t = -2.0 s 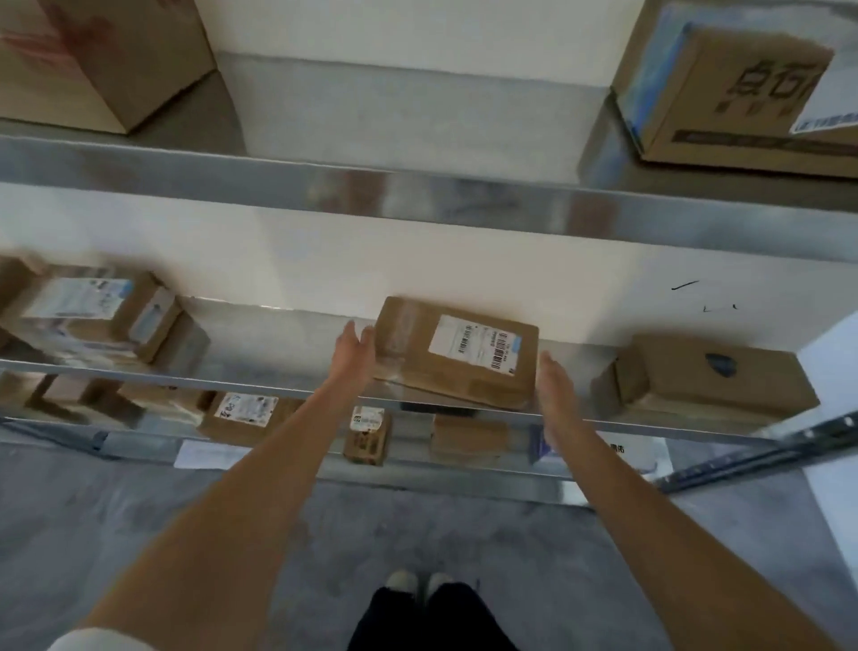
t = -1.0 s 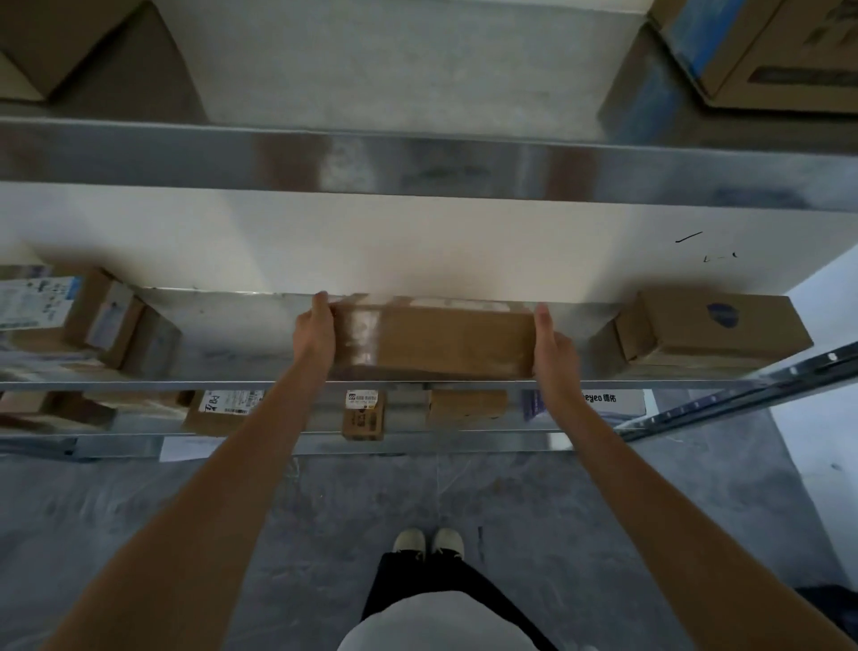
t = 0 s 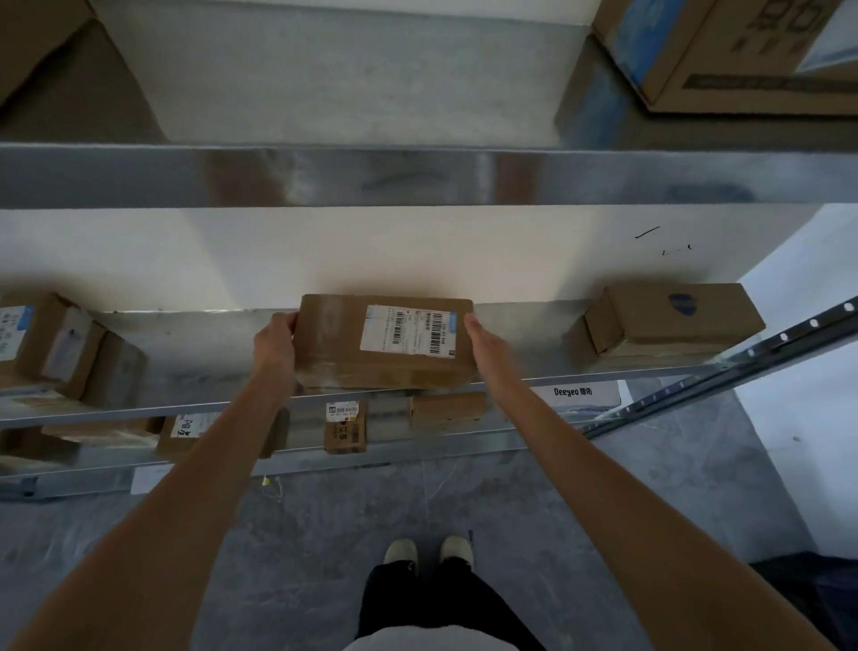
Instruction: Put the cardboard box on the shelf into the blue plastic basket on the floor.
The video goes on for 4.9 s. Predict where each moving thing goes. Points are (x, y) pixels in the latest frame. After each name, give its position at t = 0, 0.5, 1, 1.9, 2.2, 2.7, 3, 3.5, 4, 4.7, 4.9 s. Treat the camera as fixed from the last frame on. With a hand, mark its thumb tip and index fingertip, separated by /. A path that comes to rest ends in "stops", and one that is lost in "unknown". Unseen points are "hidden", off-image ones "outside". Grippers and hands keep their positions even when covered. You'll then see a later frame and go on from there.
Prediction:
long cardboard box with handwritten 超期 label: (673, 319) (673, 319) (665, 321) (637, 299) (641, 323) (660, 320) (663, 324) (747, 438) outside outside outside
left hand: (292, 317)/(314, 320) (564, 292)/(552, 272) (622, 313)/(600, 317) (567, 277)/(560, 298) (614, 264)/(577, 269) (647, 290)/(602, 280) (657, 311)/(631, 298) (796, 399)/(765, 397) outside outside outside
right hand: (473, 313)/(460, 332) (707, 302)/(701, 304) (744, 305)/(722, 314) (735, 275)/(691, 303) (723, 323)/(678, 360) (695, 319)/(673, 310) (694, 320)/(680, 309) (844, 424)/(820, 421) outside outside outside

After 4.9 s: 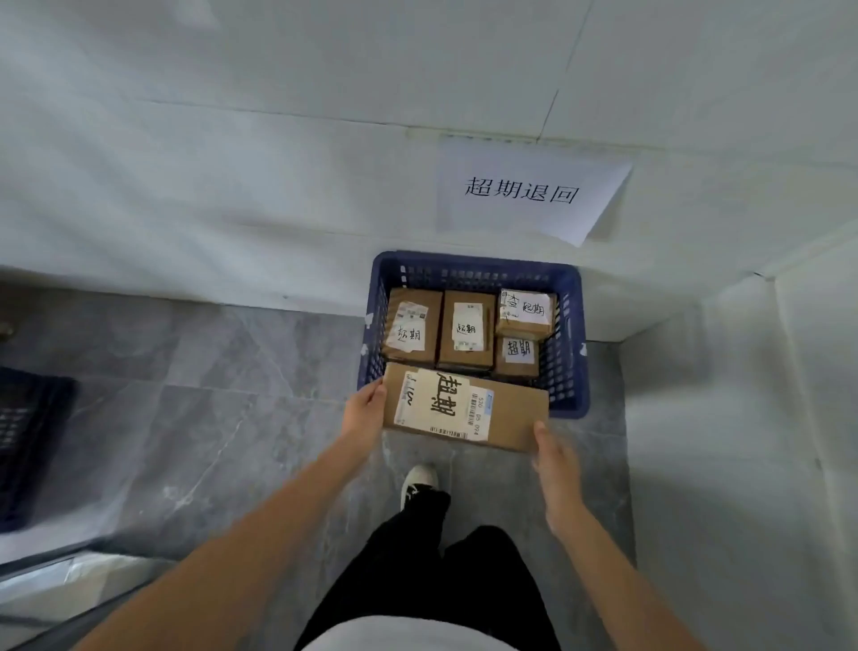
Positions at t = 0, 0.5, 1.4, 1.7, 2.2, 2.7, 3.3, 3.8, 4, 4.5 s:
long cardboard box with handwritten 超期 label: (465, 408) (455, 301) (448, 291) (448, 291) (448, 291) hidden hidden hidden hidden hidden
left hand: (382, 389)/(391, 381) (404, 290)/(420, 296) (403, 311)/(392, 303) (363, 354)/(330, 334) outside outside unknown
right hand: (536, 424)/(524, 430) (510, 297)/(500, 309) (473, 271)/(482, 265) (410, 298)/(413, 285) (159, 584)/(158, 521) outside unknown

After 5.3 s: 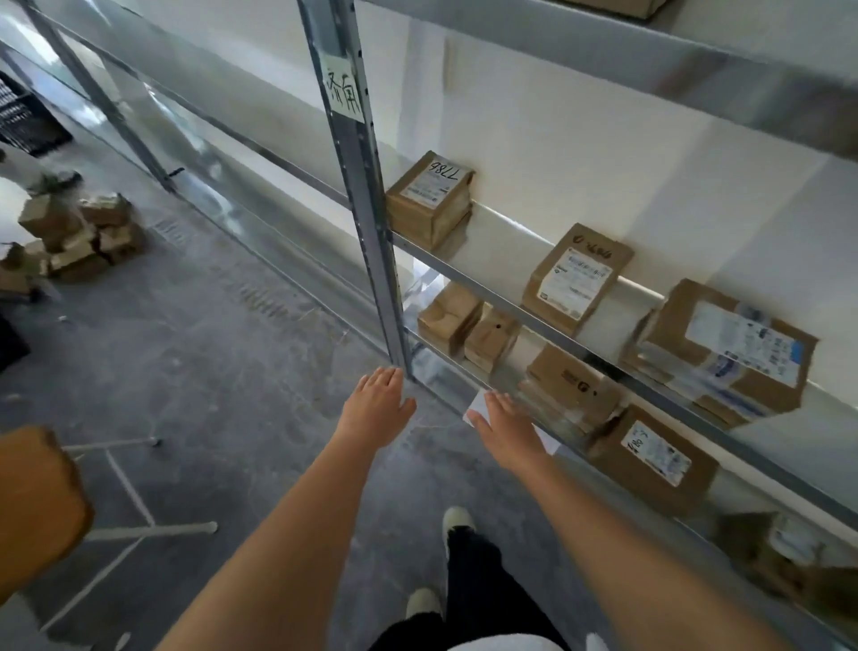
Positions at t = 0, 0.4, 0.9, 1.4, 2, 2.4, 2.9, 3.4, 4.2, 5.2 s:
dented cardboard box marked 7786: (449, 317) (449, 317) (449, 317) (449, 317) (442, 309) (432, 322) (437, 334) (456, 323) (432, 304) (433, 304)
left hand: (411, 393)/(398, 362) (394, 334)/(389, 315) (386, 338)/(384, 321) (417, 317)/(412, 310) (409, 296)/(424, 299) (417, 288)/(425, 296) (427, 299)/(421, 299) (424, 323)/(439, 337) (437, 322)/(432, 346) (457, 311)/(469, 324)
right hand: (473, 411)/(489, 390) (452, 354)/(471, 344) (437, 348)/(457, 351) (438, 338)/(457, 344) (457, 305)/(447, 306) (447, 307)/(442, 310) (452, 309)/(444, 315) (425, 327)/(451, 345) (478, 329)/(485, 326) (511, 334)/(492, 338)

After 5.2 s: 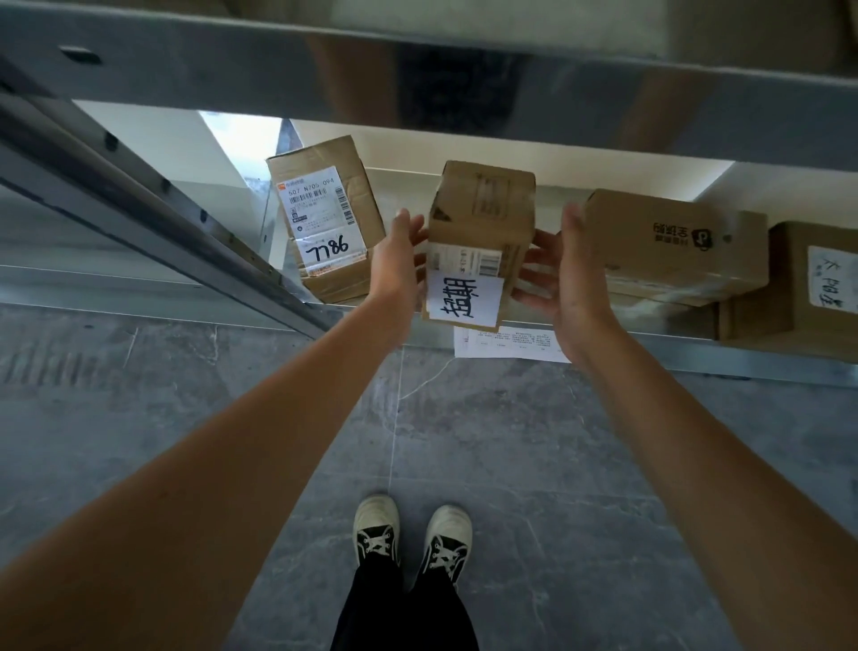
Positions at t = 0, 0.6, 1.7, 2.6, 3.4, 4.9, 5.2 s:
small cardboard box with white 超期 note: (479, 246) (478, 277) hidden hidden hidden hidden hidden
left hand: (405, 217)/(437, 229) (414, 244)/(448, 259) (210, 381)/(356, 333) unknown
right hand: (565, 208)/(514, 236) (568, 242)/(522, 270) (789, 510)/(693, 395) unknown

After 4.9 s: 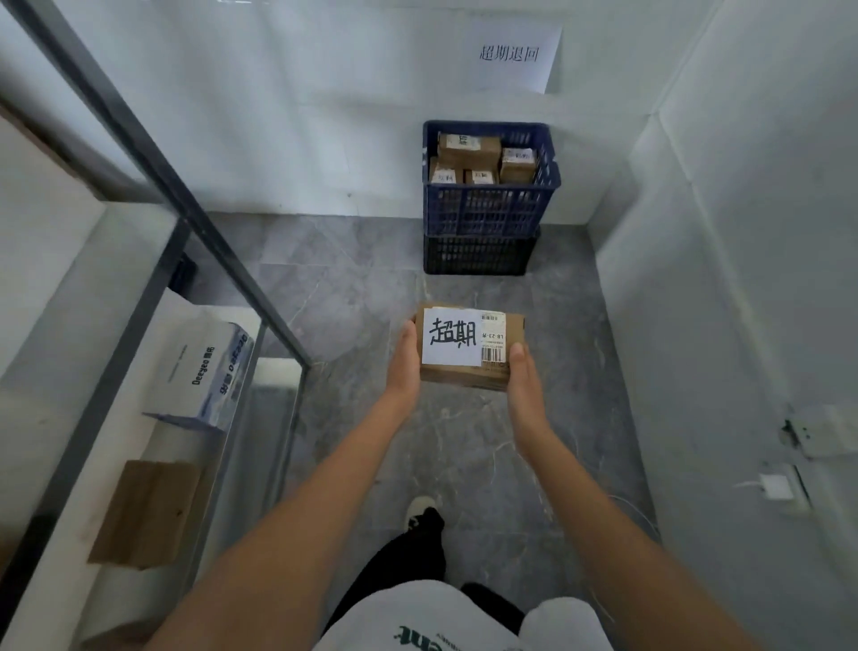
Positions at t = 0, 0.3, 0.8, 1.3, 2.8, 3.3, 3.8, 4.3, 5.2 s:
small cardboard box with white 超期 note: (469, 346) (485, 285) (524, 204) (535, 169) (515, 209) (518, 191) (514, 192) (514, 192) hidden
left hand: (411, 325)/(441, 330) (442, 243)/(466, 254) (501, 148)/(515, 160) (518, 109)/(521, 128) (501, 162)/(495, 188) (503, 151)/(497, 163) (492, 93)/(477, 95) (444, 107)/(423, 113) (405, 381)/(378, 418)
right hand: (518, 345)/(512, 337) (531, 262)/(526, 265) (570, 166)/(562, 178) (572, 124)/(565, 133) (524, 170)/(535, 180) (529, 139)/(533, 156) (502, 87)/(502, 89) (447, 96)/(434, 97) (375, 341)/(338, 349)

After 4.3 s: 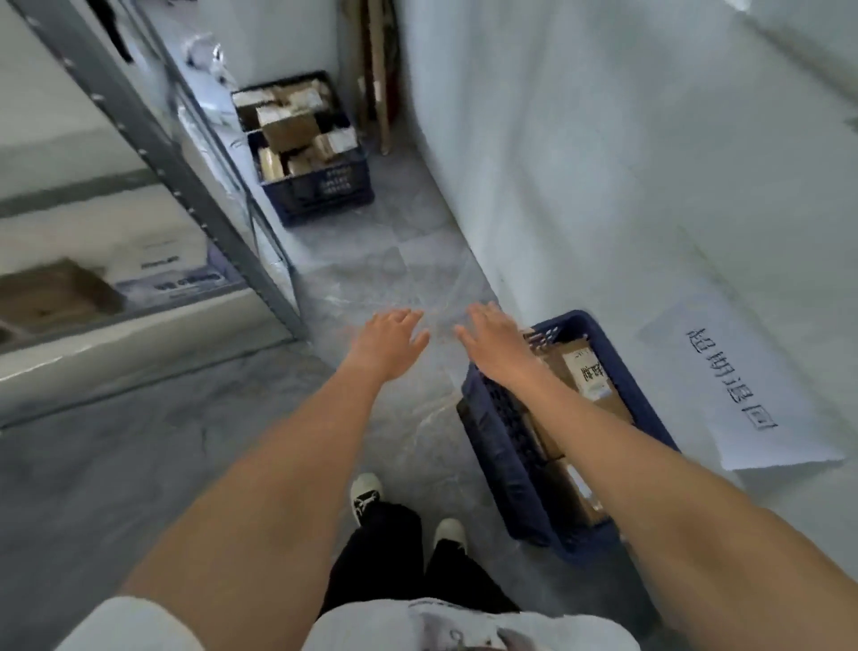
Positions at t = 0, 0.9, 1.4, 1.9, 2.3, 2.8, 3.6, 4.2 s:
left hand: (427, 331)/(419, 308) outside outside outside outside outside outside outside
right hand: (459, 327)/(471, 310) outside outside outside outside outside outside outside

